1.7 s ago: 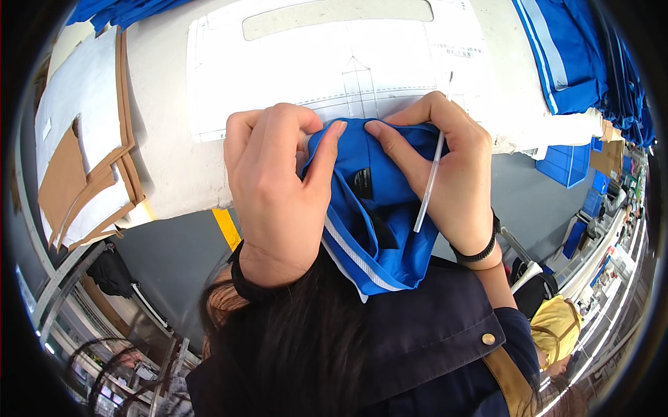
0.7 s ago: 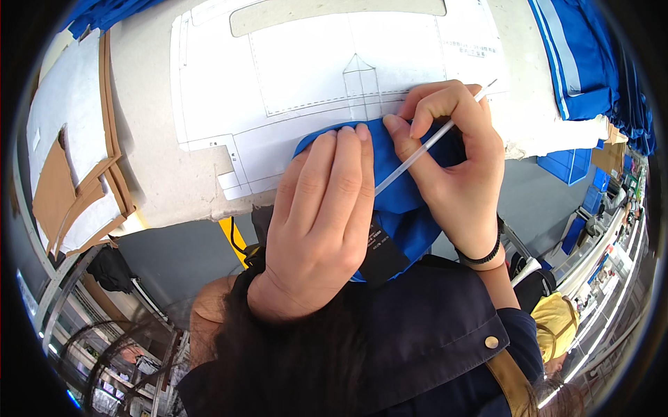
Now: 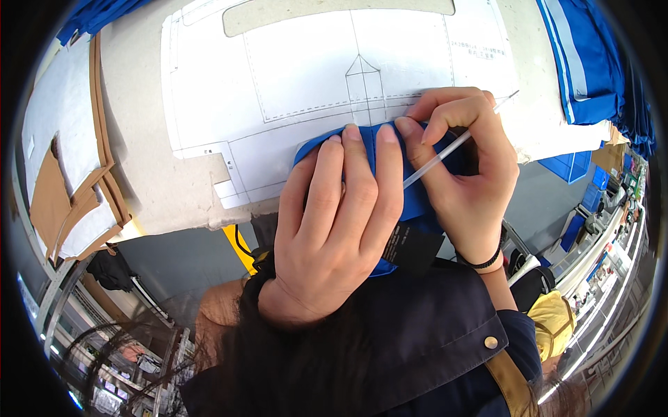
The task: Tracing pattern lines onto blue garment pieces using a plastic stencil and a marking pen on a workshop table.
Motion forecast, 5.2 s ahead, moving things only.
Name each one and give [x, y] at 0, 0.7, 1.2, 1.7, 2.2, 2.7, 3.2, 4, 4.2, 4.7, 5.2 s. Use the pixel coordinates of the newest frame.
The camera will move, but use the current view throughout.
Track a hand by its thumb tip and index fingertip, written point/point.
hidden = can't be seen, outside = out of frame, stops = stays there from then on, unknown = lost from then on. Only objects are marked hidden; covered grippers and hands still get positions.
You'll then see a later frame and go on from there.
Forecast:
thin white marking pen: [455, 144] [464, 148] [558, 167] [488, 152] [480, 147] [481, 146] [481, 146] [500, 146] [497, 143] [501, 143] [512, 142]
right hand: [408, 132]/[429, 134] [427, 124]/[448, 126] [633, 208]/[529, 134] [415, 61]/[404, 123] [389, 72]/[399, 121] [393, 73]/[398, 118] [394, 73]/[398, 119] [438, 65]/[431, 120] [435, 66]/[429, 119] [437, 67]/[433, 120] [503, 43]/[447, 95]

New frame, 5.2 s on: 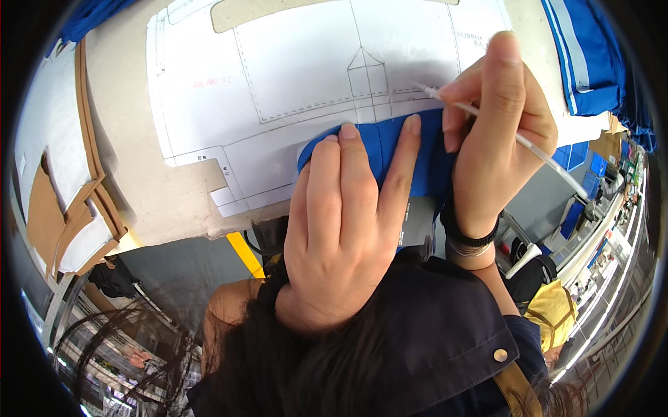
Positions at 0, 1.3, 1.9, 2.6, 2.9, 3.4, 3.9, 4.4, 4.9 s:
thin white marking pen: [521, 140] [513, 219] [530, 221] [554, 231] [566, 228] [572, 176] [575, 162] [552, 156] [550, 168]
blue garment piece with white stripe: hidden [457, 115] [512, 155] [533, 222] [531, 269] [513, 195] [557, 191] hidden hidden
right hand: [511, 35]/[451, 90] [500, 159]/[525, 129] [499, 172]/[520, 105] [537, 165]/[539, 118] [570, 169]/[570, 133] [579, 116]/[589, 100] [583, 106]/[575, 80] [550, 93]/[541, 44] [552, 113]/[546, 80]

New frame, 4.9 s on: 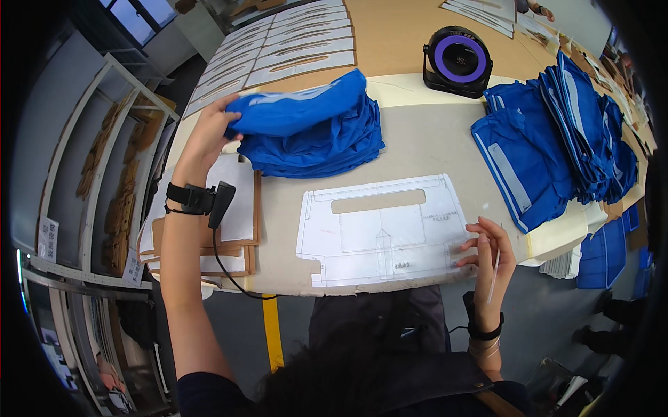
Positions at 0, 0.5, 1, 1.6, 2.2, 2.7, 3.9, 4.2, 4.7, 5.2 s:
thin white marking pen: [495, 269] [487, 272] [486, 274] [502, 251] [513, 233] [520, 274] [509, 287] [514, 285] [497, 282] [453, 289]
blue garment piece with white stripe: [522, 169] [522, 169] [522, 169] [522, 169] [518, 159] [471, 207] [464, 262] [451, 263] [425, 318] [402, 321]
left hand: [237, 105]/[240, 88] [335, 139]/[327, 129] [346, 146]/[350, 130] [311, 160]/[287, 148] [315, 162]/[310, 134] [433, 210]/[416, 193] [419, 241]/[465, 227] [375, 251]/[419, 237] [383, 253]/[392, 243] [374, 271]/[372, 280]
right hand: [485, 236]/[480, 219] [473, 237]/[467, 222] [472, 240]/[465, 227] unknown

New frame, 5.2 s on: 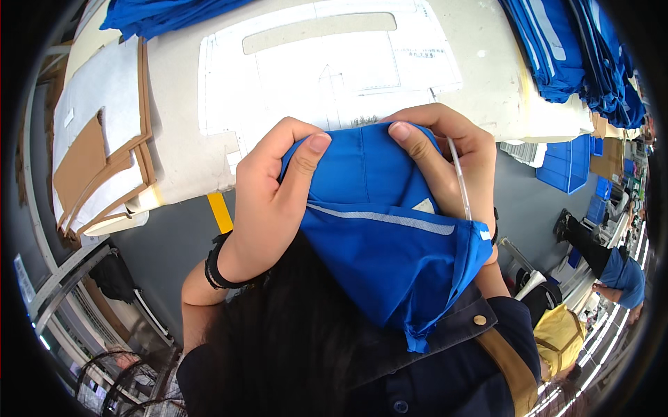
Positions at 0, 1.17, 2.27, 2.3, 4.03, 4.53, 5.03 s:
thin white marking pen: [457, 167] [408, 157] [419, 145] [419, 145] [403, 116] stops
blue garment piece with white stripe: [381, 219] [359, 181] [363, 176] [363, 176] [342, 167] [346, 169] [349, 171]
left hand: [322, 136]/[321, 151] [322, 140]/[301, 115] [344, 157]/[352, 129] [343, 156]/[353, 129] [340, 150]/[356, 131] [344, 151]/[358, 133] [347, 151]/[360, 136]
right hand: [388, 132]/[386, 125] [360, 125]/[377, 117] [376, 120]/[380, 108] [376, 120]/[381, 108] [342, 87]/[360, 114] stops

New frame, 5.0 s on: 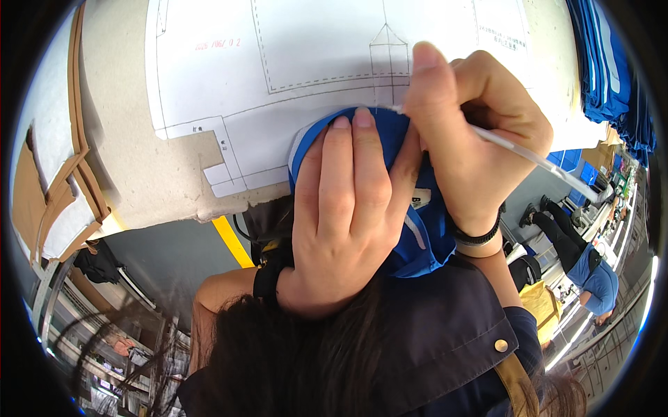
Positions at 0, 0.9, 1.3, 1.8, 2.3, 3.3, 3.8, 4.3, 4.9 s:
thin white marking pen: [501, 142] [518, 137] [520, 135] [522, 132] [550, 177] [478, 250] [521, 335] [504, 324] [519, 247]
blue garment piece with white stripe: [402, 198] [407, 198] [407, 199] [406, 199] [411, 188] [395, 201] [313, 296] [403, 259] [399, 273]
left hand: [383, 148]/[401, 129] [390, 156]/[405, 137] [392, 157]/[406, 141] [393, 157]/[405, 142] [398, 159]/[409, 144] [375, 247]/[384, 231] [349, 282]/[360, 262] [357, 277]/[368, 253] [324, 221]/[332, 197]
right hand: [405, 60]/[422, 110] [451, 53]/[463, 115] [454, 52]/[462, 113] [464, 46]/[462, 108] [587, 191]/[512, 101] [460, 208]/[480, 231] [502, 332]/[542, 294] [463, 258]/[480, 293] [461, 193]/[469, 182]

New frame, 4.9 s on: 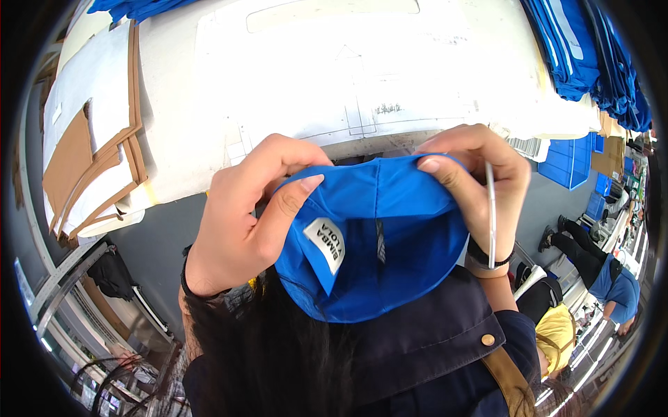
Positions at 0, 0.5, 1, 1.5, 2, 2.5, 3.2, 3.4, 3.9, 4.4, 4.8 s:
thin white marking pen: [492, 203] [464, 169] [443, 131] [440, 124] [437, 122] [453, 119] [458, 115] [449, 100] [436, 104] stops
blue garment piece with white stripe: [374, 231] [380, 202] [364, 173] [374, 170] [380, 165] [394, 164] [390, 163] [382, 166] [370, 142] stops
left hand: [307, 180]/[315, 165] [340, 146]/[340, 145] [343, 121]/[343, 121] [362, 133]/[362, 132] [367, 154]/[364, 155] [384, 157]/[381, 155] [391, 165]/[386, 164] [391, 166]/[387, 165] [392, 165]/[388, 164] [394, 166]/[390, 164] [398, 168]/[391, 167]
right hand: [422, 159]/[428, 149] [399, 126]/[411, 115] [380, 111]/[401, 103] [382, 114]/[401, 107] [380, 111]/[395, 95] [399, 106]/[409, 92] [482, 51]/[412, 74] [401, 24]/[389, 88] [369, 61]/[383, 99] unknown

